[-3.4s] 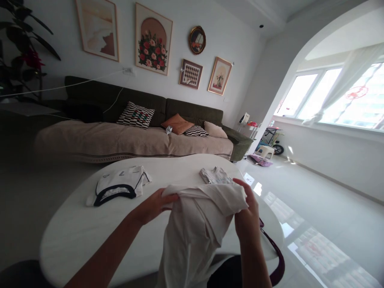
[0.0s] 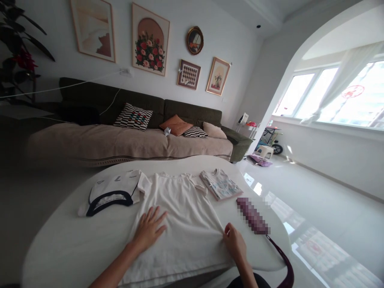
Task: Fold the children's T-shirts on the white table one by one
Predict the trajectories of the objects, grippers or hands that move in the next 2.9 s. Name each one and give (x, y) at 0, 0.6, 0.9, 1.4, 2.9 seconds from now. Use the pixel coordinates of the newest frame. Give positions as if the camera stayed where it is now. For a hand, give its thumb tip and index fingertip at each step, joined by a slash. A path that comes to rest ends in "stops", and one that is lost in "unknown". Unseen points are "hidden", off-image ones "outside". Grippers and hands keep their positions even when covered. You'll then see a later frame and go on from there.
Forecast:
white T-shirt with pink cartoon print: (179, 224) (176, 214) (175, 216) (175, 217) (170, 222)

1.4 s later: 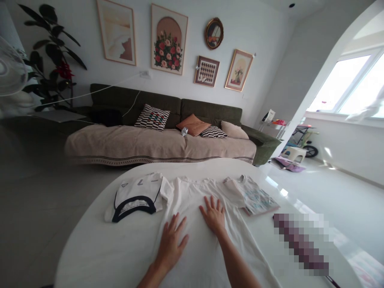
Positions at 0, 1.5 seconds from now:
left hand: (183, 232)/(184, 216) (155, 192)/(154, 196)

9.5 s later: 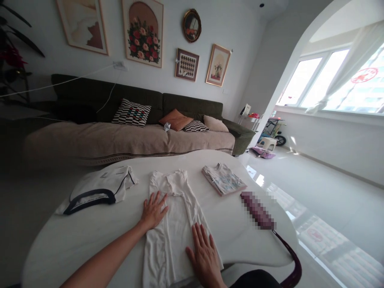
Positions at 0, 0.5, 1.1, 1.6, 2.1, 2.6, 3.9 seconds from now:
white T-shirt with pink cartoon print: (177, 224) (173, 226) (172, 233) (166, 239) (169, 220) stops
left hand: (167, 207)/(167, 195) outside/(161, 260) outside (139, 231)/(142, 227) (155, 191)/(156, 194) (168, 205)/(167, 193) (166, 208)/(159, 195)
right hand: (190, 248)/(194, 227) (193, 280)/(195, 244) (209, 287)/(194, 271) (202, 223)/(197, 218) (191, 194)/(190, 195) (175, 207)/(177, 195) (190, 228)/(196, 213)

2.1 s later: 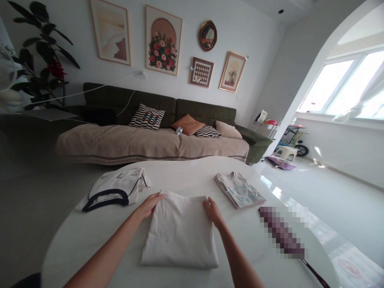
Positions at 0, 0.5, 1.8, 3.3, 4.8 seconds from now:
white T-shirt with pink cartoon print: (180, 230) (182, 228) (181, 230) (177, 268) (188, 228)
left hand: (167, 196)/(168, 199) (180, 213)/(179, 200) (177, 215)/(171, 200) (158, 226)/(159, 216) (168, 214)/(175, 209)
right hand: (204, 203)/(202, 204) (187, 216)/(189, 203) (203, 241)/(209, 225) (214, 251)/(212, 238) (140, 269)/(146, 244)

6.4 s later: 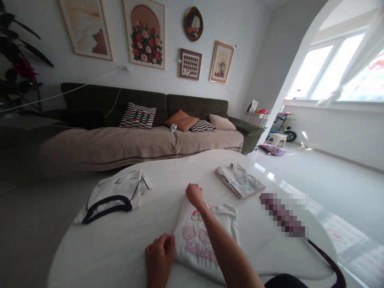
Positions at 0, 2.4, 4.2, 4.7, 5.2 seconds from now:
white T-shirt with pink cartoon print: (206, 236) outside (291, 190) stops
white number 7 T-shirt with navy trim: (115, 197) (115, 197) (157, 233) (176, 236) (210, 243)
right hand: (189, 190)/(188, 190) (292, 216)/(282, 213) (216, 256)/(211, 232) unknown

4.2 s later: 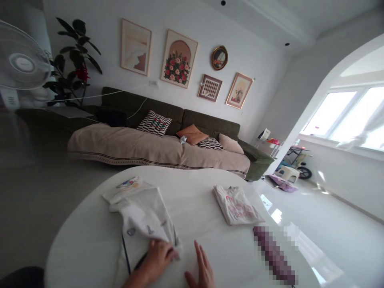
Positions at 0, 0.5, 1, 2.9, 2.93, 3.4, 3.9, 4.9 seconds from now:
white number 7 T-shirt with navy trim: (146, 232) (161, 240) (195, 259) outside (188, 287) (188, 208) (180, 228) (176, 232)

